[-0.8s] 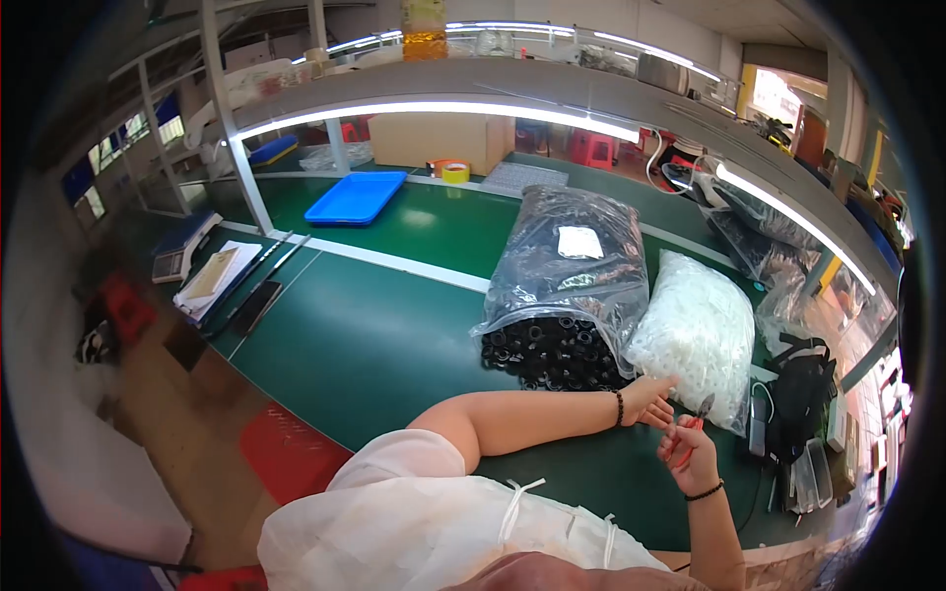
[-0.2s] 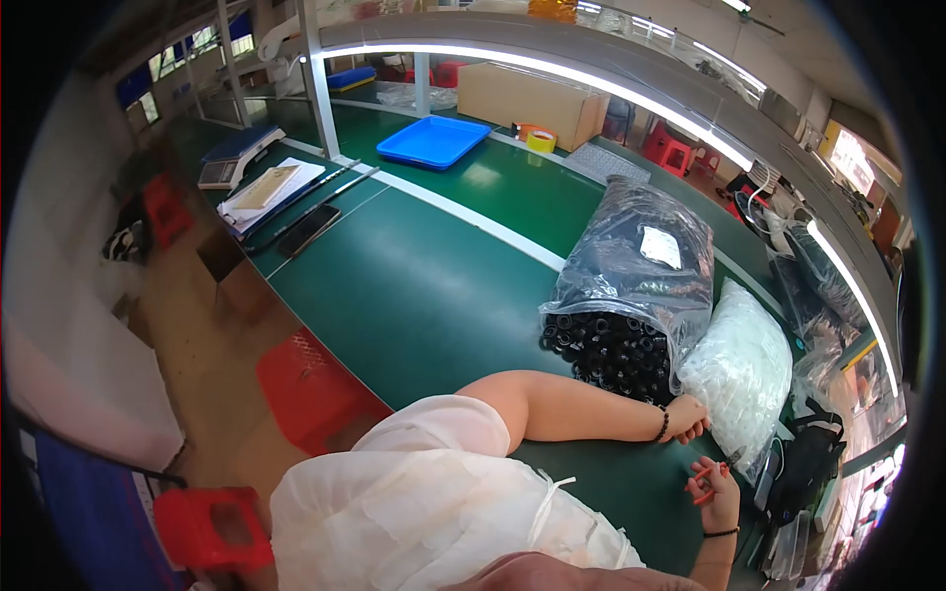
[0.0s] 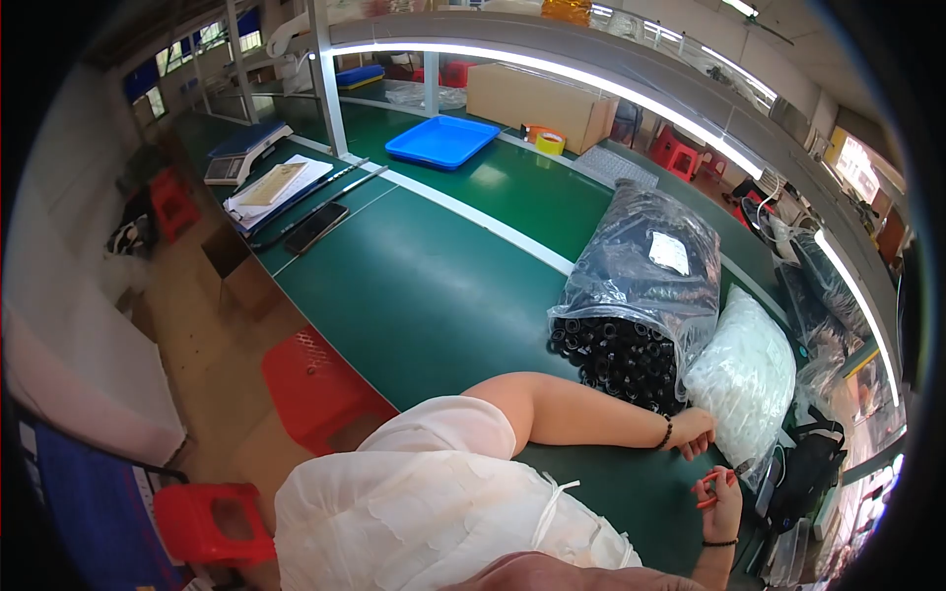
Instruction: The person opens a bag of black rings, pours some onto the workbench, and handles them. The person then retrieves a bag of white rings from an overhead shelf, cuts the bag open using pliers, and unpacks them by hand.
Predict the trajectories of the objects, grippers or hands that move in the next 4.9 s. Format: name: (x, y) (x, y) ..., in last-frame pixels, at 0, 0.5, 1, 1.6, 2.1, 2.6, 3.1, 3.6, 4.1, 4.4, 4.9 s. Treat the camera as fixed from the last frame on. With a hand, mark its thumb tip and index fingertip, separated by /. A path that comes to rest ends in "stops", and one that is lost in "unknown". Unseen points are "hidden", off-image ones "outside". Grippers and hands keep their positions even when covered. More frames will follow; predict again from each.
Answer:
red-handled pliers: (711, 482) (730, 474) (747, 471) (702, 477) (691, 450) (694, 445) (692, 435) (700, 435) (743, 459) (901, 281) hidden
clear bag of white rings: (743, 377) (751, 385) (751, 385) (757, 389) (757, 390) (751, 388) (750, 388) (752, 388) (751, 383) stops
left hand: (719, 423)/(707, 444) (725, 480)/(721, 488) (731, 475)/(726, 487) (696, 421)/(705, 414) (706, 406)/(706, 409) (706, 403)/(704, 404) (707, 405)/(703, 405) (706, 402)/(704, 403) (703, 401)/(698, 400) (703, 405)/(699, 402) (696, 405)/(700, 405)
right hand: (728, 467)/(716, 466) (733, 471)/(720, 467) (738, 481)/(733, 464) (714, 477)/(702, 473) (701, 442)/(687, 443) (704, 433)/(686, 437) (707, 419)/(690, 422) (715, 425)/(700, 424) (753, 451)/(743, 446) (894, 291)/(898, 291) (887, 219)/(893, 248)

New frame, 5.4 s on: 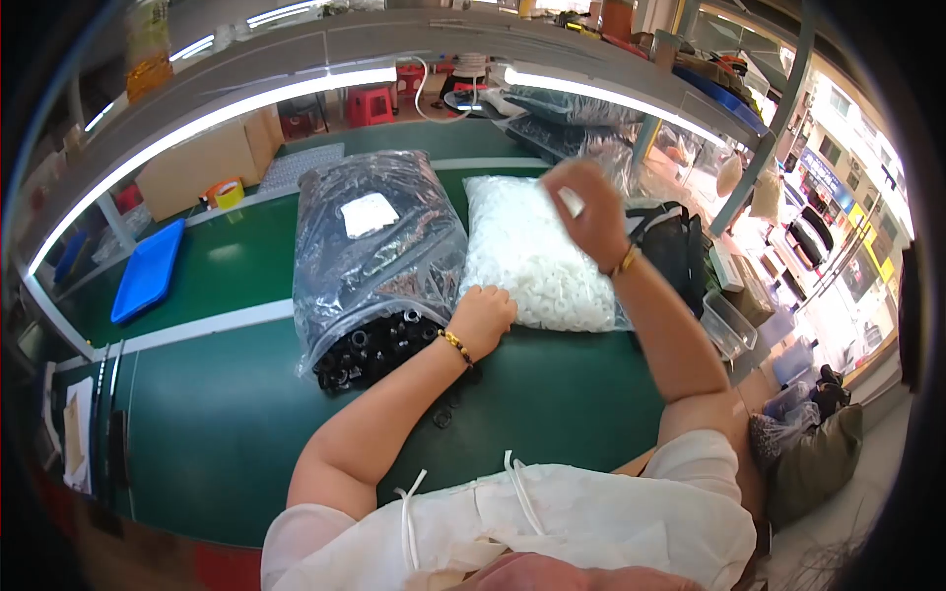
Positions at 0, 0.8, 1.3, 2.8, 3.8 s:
clear bag of white rings: (535, 256) (552, 249) (556, 248) (546, 251) (549, 252)
left hand: (503, 322)/(503, 318) (508, 309)/(508, 308) (518, 331)/(540, 304) (507, 336)/(504, 335) (507, 334)/(504, 328)
right hand: (553, 185)/(553, 178) (520, 306)/(527, 304) (532, 278)/(534, 275) (557, 254)/(550, 248) (547, 249)/(544, 252)

